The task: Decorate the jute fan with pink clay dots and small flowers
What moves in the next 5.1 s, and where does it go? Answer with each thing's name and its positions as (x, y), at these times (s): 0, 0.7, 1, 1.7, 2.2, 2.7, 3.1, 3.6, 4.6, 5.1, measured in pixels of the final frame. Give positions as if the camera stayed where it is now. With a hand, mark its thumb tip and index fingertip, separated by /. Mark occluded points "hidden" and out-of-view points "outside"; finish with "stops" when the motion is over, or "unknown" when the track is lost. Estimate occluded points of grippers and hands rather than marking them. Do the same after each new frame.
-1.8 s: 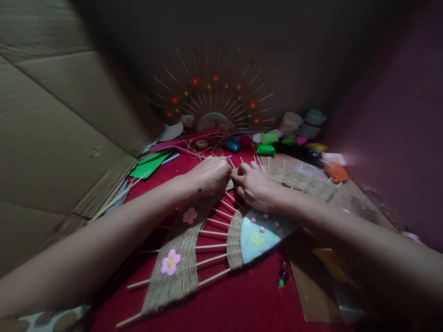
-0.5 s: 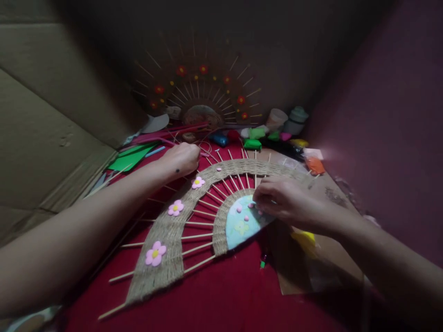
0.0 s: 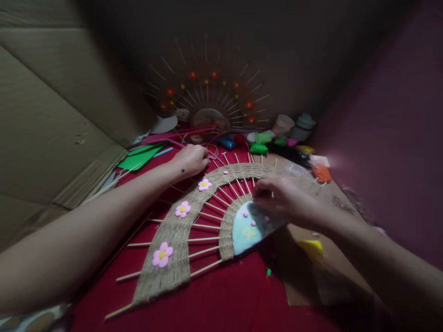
pink clay dot: (243, 190) (229, 171) stops
pink clay dot: (267, 219) (267, 219) (267, 219) (267, 219) (267, 219) (267, 219) (267, 219) (244, 171) (230, 169) (231, 169)
right hand: (259, 197)/(256, 201) (232, 171)/(229, 172) (231, 172)/(229, 175) (233, 176)/(227, 175) (232, 176)/(228, 180) (248, 174)/(248, 179) (271, 220)/(268, 223) (245, 174)/(244, 175) (234, 170)/(229, 173) (237, 168)/(228, 170)

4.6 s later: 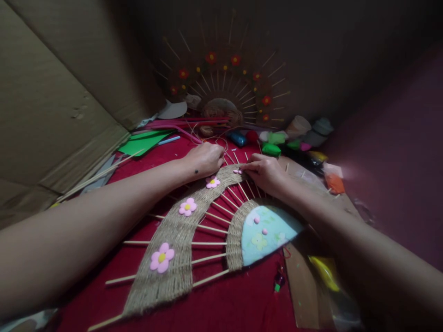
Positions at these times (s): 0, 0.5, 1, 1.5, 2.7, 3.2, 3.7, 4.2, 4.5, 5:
pink clay dot: (256, 219) (256, 219) (256, 219) (255, 217) (236, 167) stops
pink clay dot: (264, 231) (264, 231) (264, 231) (264, 231) (264, 231) (264, 231) (264, 231) (263, 233) (255, 204) (233, 167)
right hand: (245, 169)/(238, 172) (248, 168)/(238, 168) (257, 167)/(250, 170) (259, 219)/(254, 224) (243, 166)/(236, 167) (244, 163)/(239, 170) (254, 164)/(249, 169) (270, 236)/(268, 237) (259, 206)/(256, 211) (236, 165)/(233, 165)

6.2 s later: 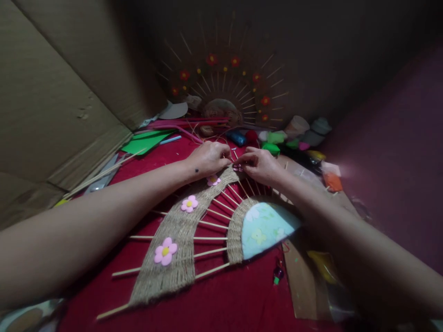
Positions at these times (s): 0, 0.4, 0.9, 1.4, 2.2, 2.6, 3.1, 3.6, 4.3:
jute and bamboo stick fan: (244, 206) (244, 206) (244, 206) (243, 204) (243, 212) (245, 217) (247, 222) stops
left hand: (229, 161)/(229, 161) (230, 164)/(234, 166) (231, 164)/(233, 167) (225, 156)/(228, 158) (217, 147)/(211, 153) (213, 131)/(218, 151) (216, 147)/(224, 157) (221, 162)/(230, 160) (224, 165)/(238, 162)
right hand: (243, 165)/(233, 166) (247, 164)/(236, 163) (249, 170)/(238, 164) (246, 156)/(238, 155) (235, 156)/(237, 154) (231, 153)/(233, 156) (220, 153)/(229, 158) (240, 153)/(231, 154) (244, 181)/(229, 163)

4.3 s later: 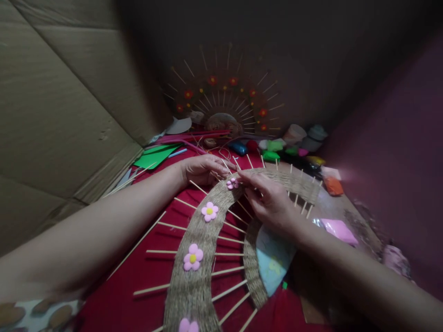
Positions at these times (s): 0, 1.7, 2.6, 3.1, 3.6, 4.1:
right hand: (249, 189)/(234, 173) (238, 194)/(228, 166) (240, 201)/(232, 170) (243, 204)/(234, 178) (236, 208)/(227, 187) (238, 206)/(232, 182)

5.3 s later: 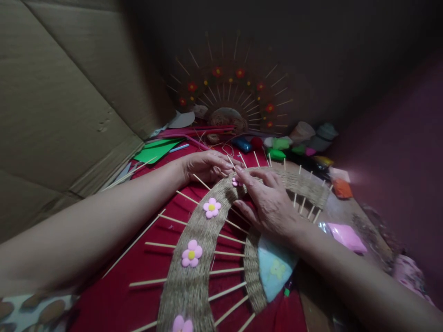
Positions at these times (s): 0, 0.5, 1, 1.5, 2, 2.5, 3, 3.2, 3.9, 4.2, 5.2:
right hand: (237, 201)/(235, 165) (242, 201)/(244, 161) (243, 200)/(245, 164) (244, 204)/(241, 176) (241, 202)/(239, 168) (239, 203)/(240, 168) (236, 208)/(232, 175) (244, 206)/(239, 171) (246, 204)/(244, 166) (245, 204)/(248, 163) (242, 217)/(248, 164)

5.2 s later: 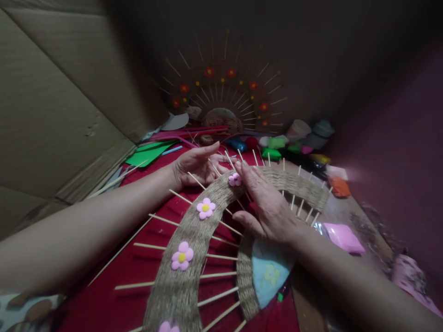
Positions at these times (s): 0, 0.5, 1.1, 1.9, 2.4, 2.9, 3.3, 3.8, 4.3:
jute and bamboo stick fan: (248, 232) (248, 233) (247, 231) (250, 230) (246, 224) (239, 217) stops
yellow clay in clear plastic bag: hidden hidden hidden hidden (338, 278) (338, 278) (339, 290) (329, 245) (296, 218)
left hand: (221, 144)/(242, 166) (221, 146)/(241, 166) (221, 146)/(241, 165) (223, 160)/(240, 162) (220, 167)/(233, 157) (237, 142)/(239, 130) (369, 224)/(389, 218) (328, 195)/(336, 177) (316, 244)/(317, 235)
right hand: (231, 220)/(237, 165) (221, 228)/(232, 171) (224, 232)/(226, 173) (252, 190)/(261, 144) (301, 141)/(277, 124) (390, 184)/(372, 170) (370, 317)/(338, 298) (355, 278)/(338, 256) (311, 236)/(307, 227)

